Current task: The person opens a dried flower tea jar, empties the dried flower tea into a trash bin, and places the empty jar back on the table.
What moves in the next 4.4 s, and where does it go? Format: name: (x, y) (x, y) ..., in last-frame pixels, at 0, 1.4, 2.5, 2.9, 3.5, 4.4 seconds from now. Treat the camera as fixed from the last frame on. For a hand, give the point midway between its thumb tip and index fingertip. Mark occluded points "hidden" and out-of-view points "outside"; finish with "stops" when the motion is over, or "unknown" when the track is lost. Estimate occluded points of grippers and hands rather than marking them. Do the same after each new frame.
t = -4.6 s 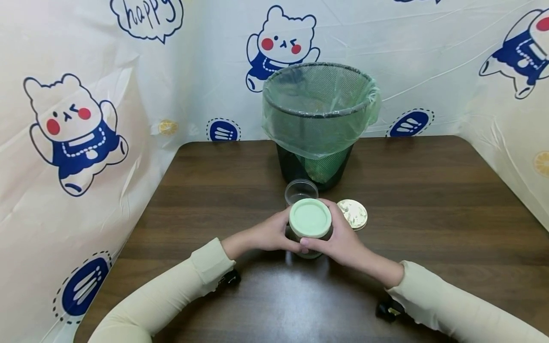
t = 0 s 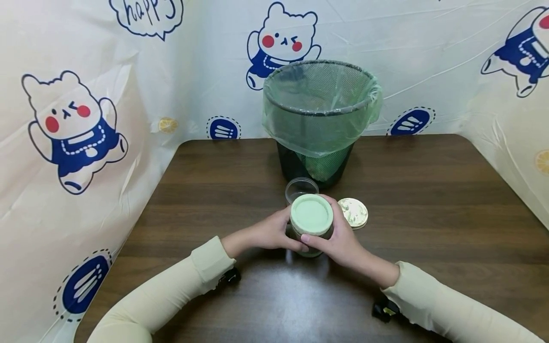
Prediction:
light green jar lid: (311, 213) (348, 178) (367, 165) (369, 165) (368, 168) (358, 176)
right hand: (301, 216) (340, 177) (360, 163) (362, 161) (360, 163) (351, 174)

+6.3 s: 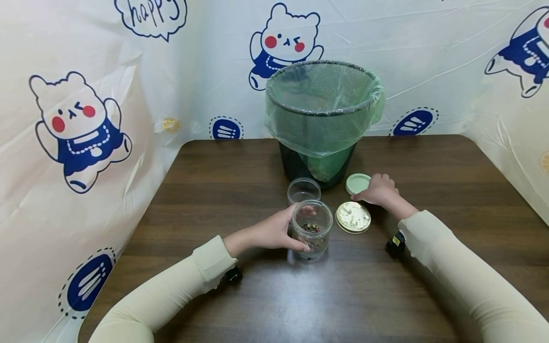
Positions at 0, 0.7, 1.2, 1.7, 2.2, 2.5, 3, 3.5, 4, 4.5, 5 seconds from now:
clear plastic tea jar: (311, 231) (312, 231) (311, 231) (311, 231) (311, 231) (311, 231) (311, 231) (311, 231) (308, 230) (303, 224) (290, 203)
left hand: (304, 229) (304, 229) (304, 229) (304, 229) (304, 228) (304, 229) (304, 229) (304, 229) (302, 229) (296, 223) (285, 202)
right hand: (356, 189) (357, 190) (365, 165) (391, 110) (392, 69) (379, 68) (369, 75) stops

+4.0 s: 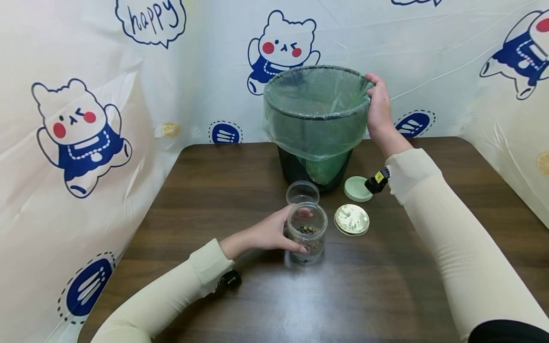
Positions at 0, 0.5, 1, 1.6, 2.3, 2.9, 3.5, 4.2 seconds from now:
clear plastic tea jar: (306, 232) (301, 226) (288, 206) (261, 165) (241, 117) (242, 88) (252, 75) (257, 69)
left hand: (300, 231) (294, 226) (282, 204) (254, 159) (237, 106) (239, 78) (248, 68) (255, 68)

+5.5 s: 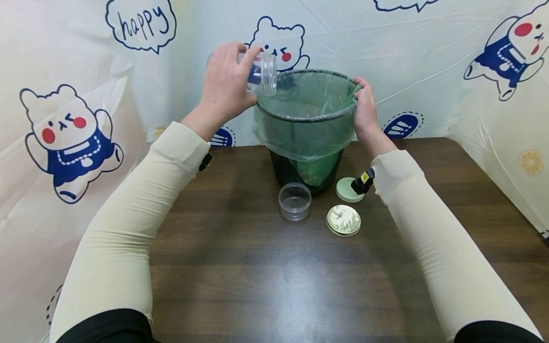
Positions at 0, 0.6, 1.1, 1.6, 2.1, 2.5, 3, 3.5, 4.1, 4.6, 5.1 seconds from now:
clear plastic tea jar: (244, 73) (245, 72) (246, 71) (249, 71) (251, 71) (250, 70) (253, 70) (254, 69) (257, 69) (259, 69) (261, 70)
left hand: (249, 69) (252, 71) (254, 71) (256, 73) (257, 74) (257, 73) (258, 71) (259, 69) (261, 66) (264, 71) (265, 72)

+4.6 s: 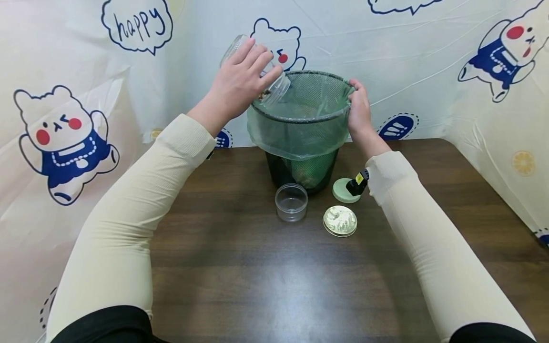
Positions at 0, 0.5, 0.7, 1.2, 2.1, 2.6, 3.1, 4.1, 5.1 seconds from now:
clear plastic tea jar: (256, 71) (257, 71) (257, 71) (262, 70) (269, 70) (275, 71) (280, 74) (280, 67) (252, 49)
left hand: (260, 73) (261, 74) (262, 72) (266, 70) (273, 72) (276, 74) (276, 79) (278, 72) (262, 43)

